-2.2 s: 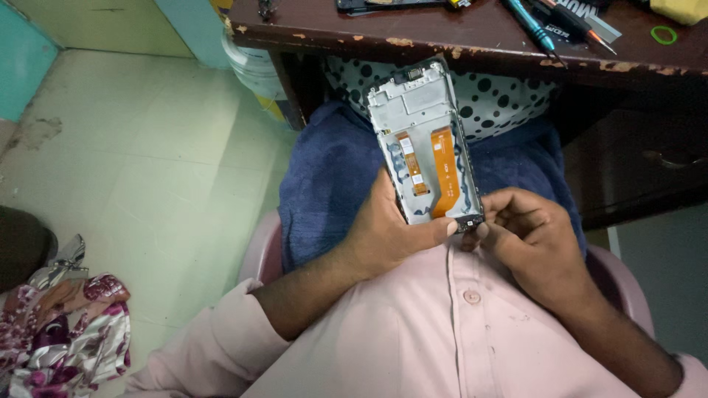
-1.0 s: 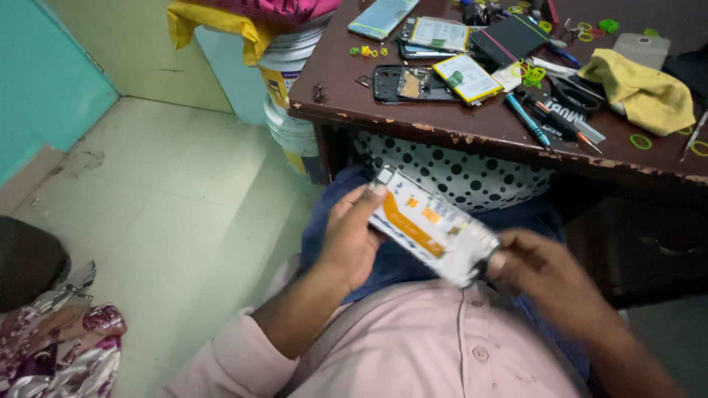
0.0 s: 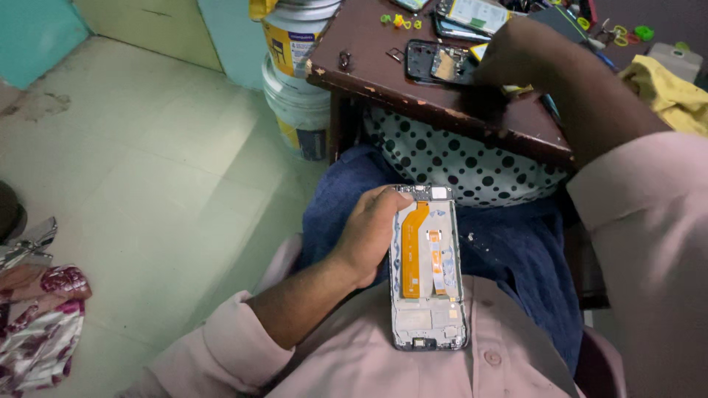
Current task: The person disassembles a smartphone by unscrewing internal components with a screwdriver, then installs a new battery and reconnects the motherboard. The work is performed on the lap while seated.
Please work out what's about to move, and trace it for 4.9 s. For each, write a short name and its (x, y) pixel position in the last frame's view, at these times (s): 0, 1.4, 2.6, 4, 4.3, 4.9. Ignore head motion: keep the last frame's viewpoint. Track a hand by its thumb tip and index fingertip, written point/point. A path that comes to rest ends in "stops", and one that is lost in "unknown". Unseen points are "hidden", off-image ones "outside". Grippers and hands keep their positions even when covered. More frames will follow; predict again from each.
opened smartphone with orange flex cable: (427, 268) (493, 319) stops
teal precision screwdriver: (551, 107) (551, 107) (550, 102) (572, 200) (565, 213) (549, 215)
left hand: (404, 197)/(423, 211) (467, 235)/(479, 249) (464, 236)/(484, 243) (465, 240)/(485, 251) stops
right hand: (477, 80)/(494, 69) (503, 261)/(502, 238) (565, 121)/(579, 90) (586, 212)/(632, 165) (552, 227)/(653, 185) (530, 231)/(618, 182)

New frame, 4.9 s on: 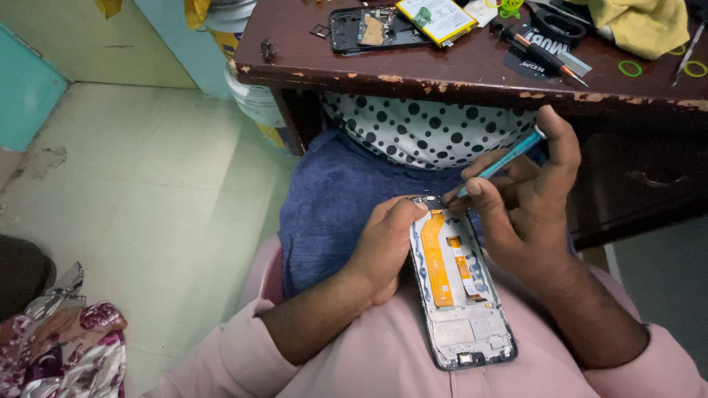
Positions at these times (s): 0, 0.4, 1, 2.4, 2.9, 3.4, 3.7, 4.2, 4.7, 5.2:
teal precision screwdriver: (502, 161) (499, 164) (494, 163) (476, 165) (479, 159) (476, 165) (480, 160) (475, 164) (468, 177) (467, 178)
right hand: (472, 184)/(538, 114) (471, 184)/(535, 117) (472, 183)/(527, 118) (464, 197)/(496, 130) (470, 191)/(497, 124) (456, 186)/(494, 129) (455, 191)/(502, 120) (474, 186)/(493, 122) (473, 163)/(480, 148) (482, 171)/(451, 139)

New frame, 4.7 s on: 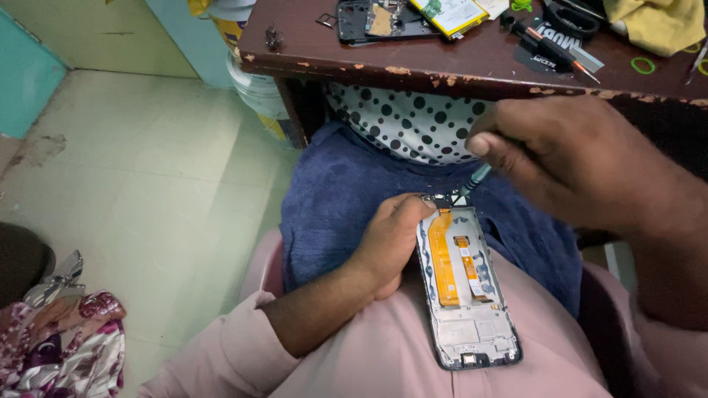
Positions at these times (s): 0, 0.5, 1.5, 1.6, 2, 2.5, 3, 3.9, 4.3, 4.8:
opened smartphone with orange flex cable: (467, 281) (465, 279) (466, 277) (468, 277) (467, 278) (466, 279) (469, 286) (467, 259) (445, 205) (424, 195)
teal precision screwdriver: (481, 172) (481, 174) (479, 173) (481, 175) (481, 177) (475, 175) (480, 178) (543, 2) outside outside
yellow-edged phone battery: (448, 12) (448, 12) (448, 12) (448, 12) (448, 12) (448, 12) (448, 12) (448, 12) (437, 8) outside
left hand: (428, 205)/(443, 217) (428, 204)/(443, 213) (427, 203)/(440, 214) (427, 202)/(442, 213) (427, 203)/(441, 215) (428, 204)/(443, 216) (432, 208)/(444, 221) (425, 188)/(439, 195) (409, 151)/(425, 155) (391, 153)/(405, 154)
right hand: (484, 159)/(492, 144) (494, 167)/(463, 134) (495, 169)/(457, 128) (491, 168)/(467, 137) (487, 168)/(464, 135) (482, 172)/(460, 120) (470, 205)/(477, 144) (519, 55)/outside (443, 37)/outside (467, 15)/outside

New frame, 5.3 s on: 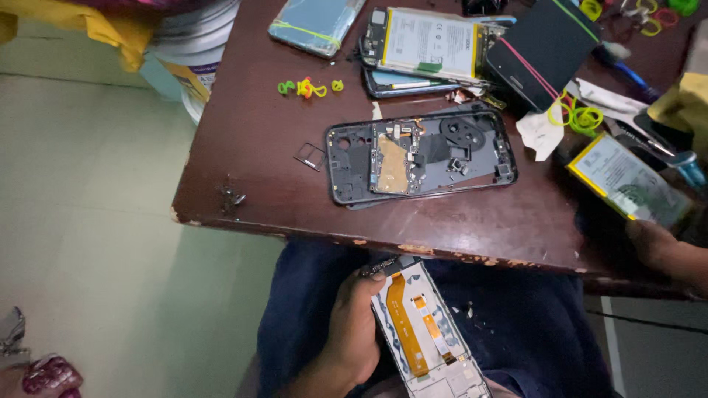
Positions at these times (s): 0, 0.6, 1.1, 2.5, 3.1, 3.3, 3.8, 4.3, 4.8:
opened smartphone with orange flex cable: (427, 335) (419, 333) (417, 337) (420, 338) (421, 337) (419, 338) (419, 340) (422, 364) outside
teal precision screwdriver: (688, 168) (517, 202) (598, 126) (497, 165) (499, 142) (489, 139) (449, 156) (618, 260) outside
yellow-edged phone battery: (628, 186) (655, 260) stops
black phone midframe with motherboard: (420, 156) (420, 156) (431, 131) (429, 94) stops
left hand: (376, 278)/(391, 269) (373, 276)/(388, 267) (372, 279)/(388, 274) (377, 280)/(395, 271) (376, 279)/(396, 271) (376, 280)/(394, 271) (378, 280)/(397, 274) (375, 289)/(394, 289) outside
right hand: (590, 246)/(574, 209) (519, 224)/(502, 186) (553, 152)/(546, 148) (509, 183)/(472, 155) (501, 161)/(479, 132) (497, 164)/(478, 138) (473, 163)/(452, 144) (536, 274)/(528, 250) outside

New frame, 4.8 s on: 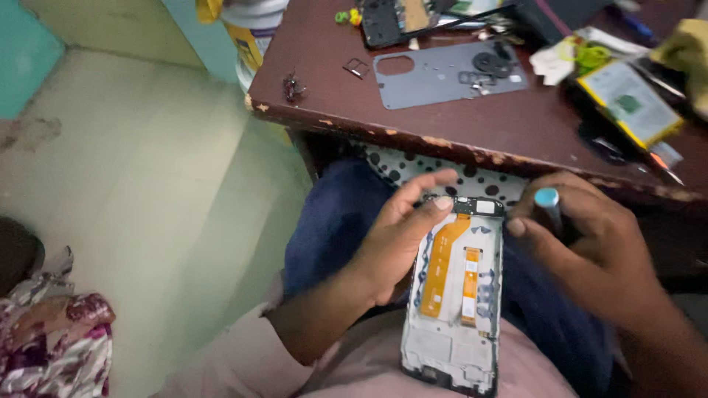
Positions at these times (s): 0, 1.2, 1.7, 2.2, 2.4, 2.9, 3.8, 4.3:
opened smartphone with orange flex cable: (455, 294) (476, 379) (465, 372) (461, 366) (459, 367) (458, 367) (448, 381) (446, 375)
teal precision screwdriver: (550, 209) (558, 292) (549, 291) (511, 297) (512, 303) (579, 248) (593, 285) (586, 312)
left hand: (444, 204)/(458, 182) (479, 331)/(531, 262) (473, 319)/(520, 253) (467, 312)/(505, 251) (467, 312)/(506, 253) (467, 311)/(502, 268) (448, 337)/(475, 289) (448, 328)/(480, 281)
right hand: (515, 232)/(518, 221) (528, 307)/(524, 293) (531, 313)/(522, 293) (501, 317)/(505, 285) (506, 323)/(498, 285) (561, 279)/(541, 271) (545, 292)/(665, 255) (531, 308)/(653, 297)

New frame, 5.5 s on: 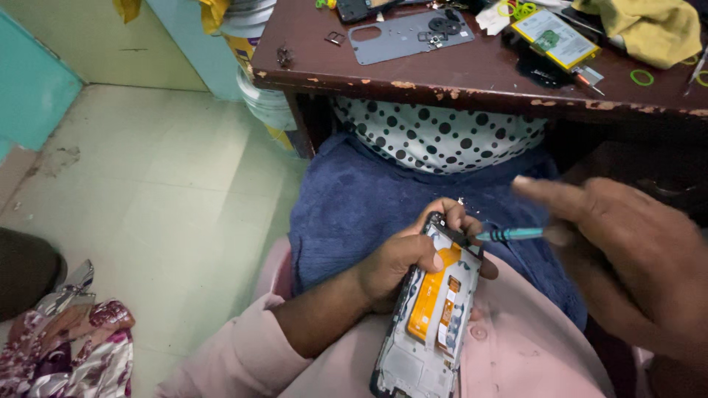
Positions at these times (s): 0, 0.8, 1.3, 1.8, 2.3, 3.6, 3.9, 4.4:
opened smartphone with orange flex cable: (428, 310) (429, 311) (427, 308) (428, 309) (425, 311) (421, 220) (404, 198) (480, 254)
teal precision screwdriver: (525, 233) (525, 233) (521, 228) (518, 231) (510, 236) (576, 234) (534, 269) (586, 263)
left hand: (434, 262)/(452, 230) (435, 261)/(455, 228) (434, 261)/(454, 229) (435, 261)/(456, 226) (432, 263)/(450, 232) (396, 193)/(357, 162) (391, 186)/(338, 174) (435, 205)/(454, 189)
right hand: (551, 240)/(523, 178) (554, 228)/(522, 180) (547, 226)/(521, 173) (544, 231)/(512, 186) (535, 235)/(514, 191) (562, 190)/(546, 174) (506, 213)/(486, 228) (541, 189)/(519, 186)

